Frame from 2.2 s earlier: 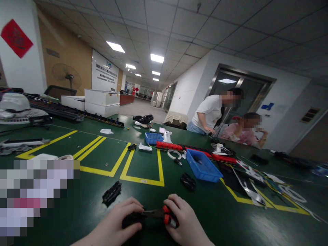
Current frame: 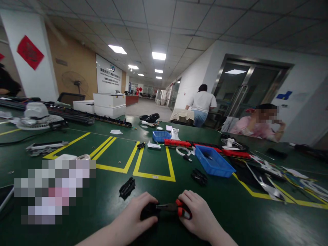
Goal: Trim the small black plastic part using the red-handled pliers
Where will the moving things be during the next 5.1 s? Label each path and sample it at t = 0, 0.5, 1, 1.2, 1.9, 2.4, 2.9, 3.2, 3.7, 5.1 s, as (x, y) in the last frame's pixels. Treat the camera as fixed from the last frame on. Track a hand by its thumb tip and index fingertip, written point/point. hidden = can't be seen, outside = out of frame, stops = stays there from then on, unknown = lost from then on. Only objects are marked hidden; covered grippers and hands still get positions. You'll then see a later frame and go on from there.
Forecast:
left hand: (154, 218)/(159, 206) (153, 220)/(156, 209) (152, 221)/(155, 212) (152, 219)/(154, 213) (154, 219)/(157, 213) (155, 218)/(157, 211) (154, 222)/(158, 211) (151, 218)/(159, 208) (153, 219)/(159, 209) (150, 221)/(154, 213)
right hand: (183, 213)/(178, 204) (183, 214)/(178, 205) (183, 213)/(177, 205) (182, 214)/(177, 205) (181, 212)/(176, 201) (174, 217)/(175, 201) (174, 218)/(178, 206) (174, 215)/(177, 204) (175, 216)/(179, 205) (175, 218)/(178, 207)

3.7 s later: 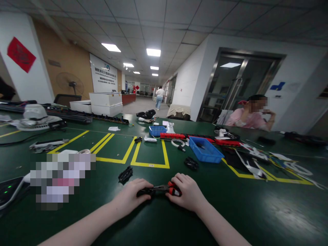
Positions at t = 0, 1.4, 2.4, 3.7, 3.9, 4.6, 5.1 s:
left hand: (149, 196)/(154, 188) (146, 198)/(150, 191) (147, 184)/(149, 188) (147, 196)/(151, 190) (147, 196)/(151, 191) (147, 196)/(153, 187) (148, 193)/(152, 185)
right hand: (168, 193)/(171, 185) (168, 195)/(171, 186) (168, 193)/(170, 185) (169, 192)/(170, 184) (169, 192)/(170, 184) (169, 190)/(170, 181) (174, 183)/(170, 175)

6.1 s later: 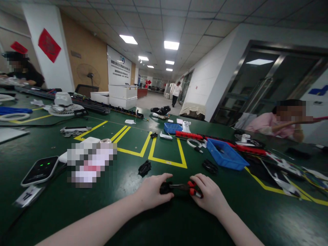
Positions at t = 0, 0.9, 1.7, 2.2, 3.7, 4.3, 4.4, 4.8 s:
left hand: (172, 196)/(173, 176) (172, 200)/(176, 184) (175, 202)/(176, 183) (174, 203)/(176, 187) (174, 199)/(181, 187) (173, 199)/(178, 188) stops
right hand: (195, 191)/(190, 179) (194, 192)/(190, 184) stops

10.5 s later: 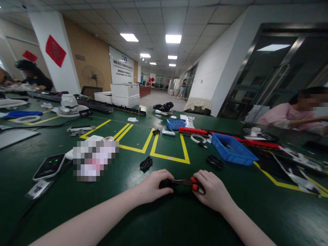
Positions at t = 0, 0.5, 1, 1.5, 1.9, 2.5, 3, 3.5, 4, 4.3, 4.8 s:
left hand: (173, 192)/(176, 184) (173, 191)/(177, 183) (173, 192)/(175, 180) (172, 191)/(174, 181) (172, 192)/(175, 181) (171, 191)/(170, 181) (172, 193)/(169, 182) (170, 191)/(171, 180) (174, 190)/(173, 183) (174, 189)/(171, 188) (173, 192)/(175, 180)
right hand: (197, 186)/(193, 180) (196, 187)/(193, 180) (196, 187)/(193, 180) (196, 187)/(193, 180) (197, 188)/(193, 180) (196, 188)/(193, 179) (196, 188)/(193, 180) (197, 187)/(192, 179) (196, 186)/(192, 177) (195, 186)/(192, 178) (197, 183)/(193, 172)

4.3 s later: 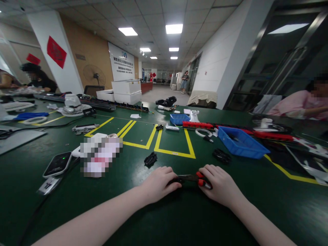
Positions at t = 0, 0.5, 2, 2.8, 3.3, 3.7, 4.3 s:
small black plastic part: (175, 180) (174, 180) (173, 179) (175, 186) (173, 187) (173, 188) (173, 190)
left hand: (181, 184)/(177, 183) (180, 187)/(181, 176) (177, 187)/(181, 174) (180, 203)/(182, 170) (179, 210)/(181, 176) (182, 209)/(181, 174) (183, 215)/(179, 182)
right hand: (202, 181)/(198, 173) (204, 179)/(200, 167) (203, 182)/(198, 172) (198, 184)/(199, 174) (198, 185)/(198, 175) (197, 185)/(197, 175) (200, 187)/(194, 175)

